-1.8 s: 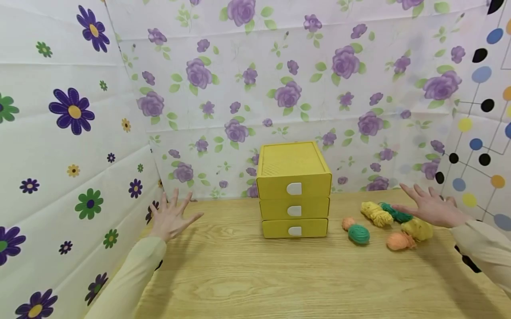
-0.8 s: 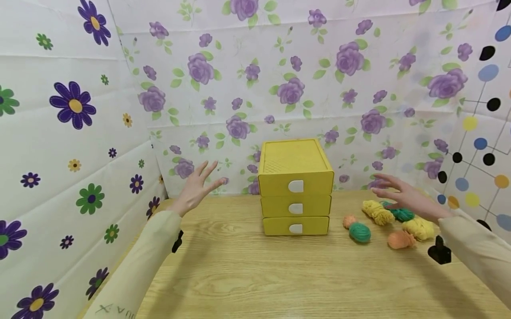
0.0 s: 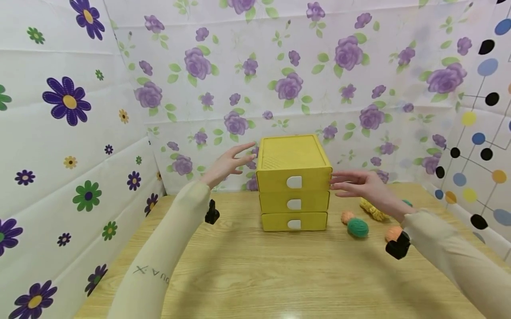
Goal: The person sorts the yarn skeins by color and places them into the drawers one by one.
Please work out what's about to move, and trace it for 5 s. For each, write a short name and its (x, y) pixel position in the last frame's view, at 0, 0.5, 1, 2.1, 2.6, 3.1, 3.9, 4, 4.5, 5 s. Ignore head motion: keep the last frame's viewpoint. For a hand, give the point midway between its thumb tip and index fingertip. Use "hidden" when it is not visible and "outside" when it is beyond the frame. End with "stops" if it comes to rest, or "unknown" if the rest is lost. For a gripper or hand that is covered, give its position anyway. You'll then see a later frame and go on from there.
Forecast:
yellow drawer with white tab: (294, 181) (294, 181) (294, 181) (294, 182) (294, 183) (295, 186) (296, 191) (296, 192) stops
left hand: (251, 150) (261, 152) (262, 155) stops
right hand: (331, 179) (315, 181) (305, 180) (299, 179) (299, 180) (300, 184) (303, 190) (303, 192) (304, 195) (304, 196)

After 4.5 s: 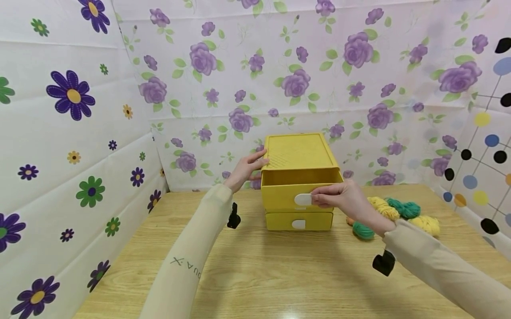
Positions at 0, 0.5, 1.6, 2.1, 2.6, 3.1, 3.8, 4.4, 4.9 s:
right hand: (310, 195) (311, 196) (354, 185) (363, 186) (361, 192) (353, 200) (348, 210) (344, 212) (344, 208)

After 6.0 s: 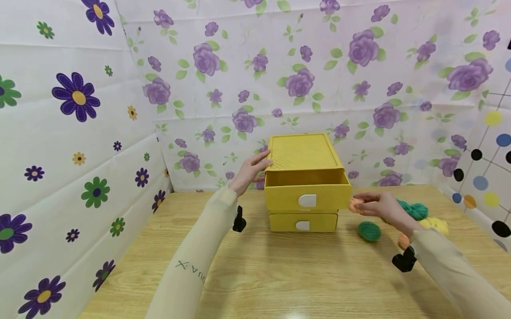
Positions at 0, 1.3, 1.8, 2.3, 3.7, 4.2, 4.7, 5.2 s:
small orange yarn ball: (356, 205) (363, 190) (368, 177) (357, 168) (298, 167) (285, 171) hidden hidden
right hand: (350, 199) (359, 185) (363, 172) (354, 163) (294, 162) (281, 166) (285, 165) (311, 155)

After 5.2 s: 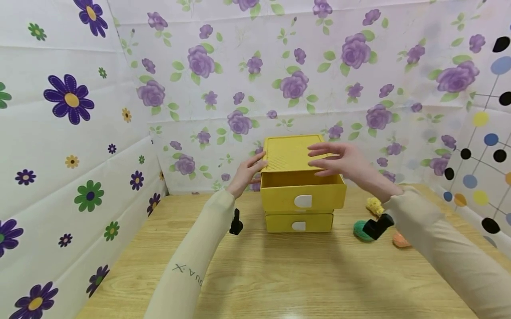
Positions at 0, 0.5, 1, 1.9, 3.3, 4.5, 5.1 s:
larger orange yarn skein: (401, 241) (401, 241) (401, 241) (401, 241) (401, 241) (406, 238) (402, 230)
right hand: (306, 155) (336, 146) (355, 154) (380, 186) (396, 226) (397, 234) (394, 226)

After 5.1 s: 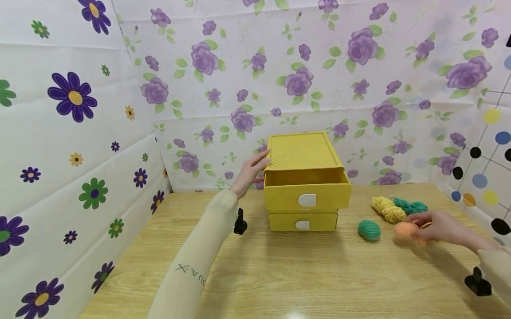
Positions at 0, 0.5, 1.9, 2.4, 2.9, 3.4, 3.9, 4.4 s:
larger orange yarn skein: (409, 231) (399, 220) (379, 182) (364, 166) (343, 162) (324, 165) (319, 178) hidden
right hand: (400, 226) (392, 216) (375, 178) (361, 163) (340, 159) (322, 163) (318, 165) (320, 160)

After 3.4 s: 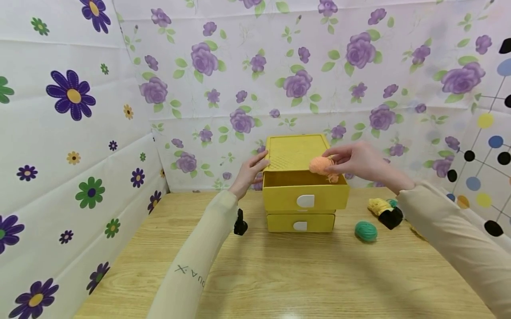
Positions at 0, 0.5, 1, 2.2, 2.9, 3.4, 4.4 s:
larger orange yarn skein: (323, 167) (318, 179) hidden hidden hidden hidden hidden
right hand: (320, 164) (317, 167) (319, 161) (322, 179) (314, 193) (310, 199) (307, 192)

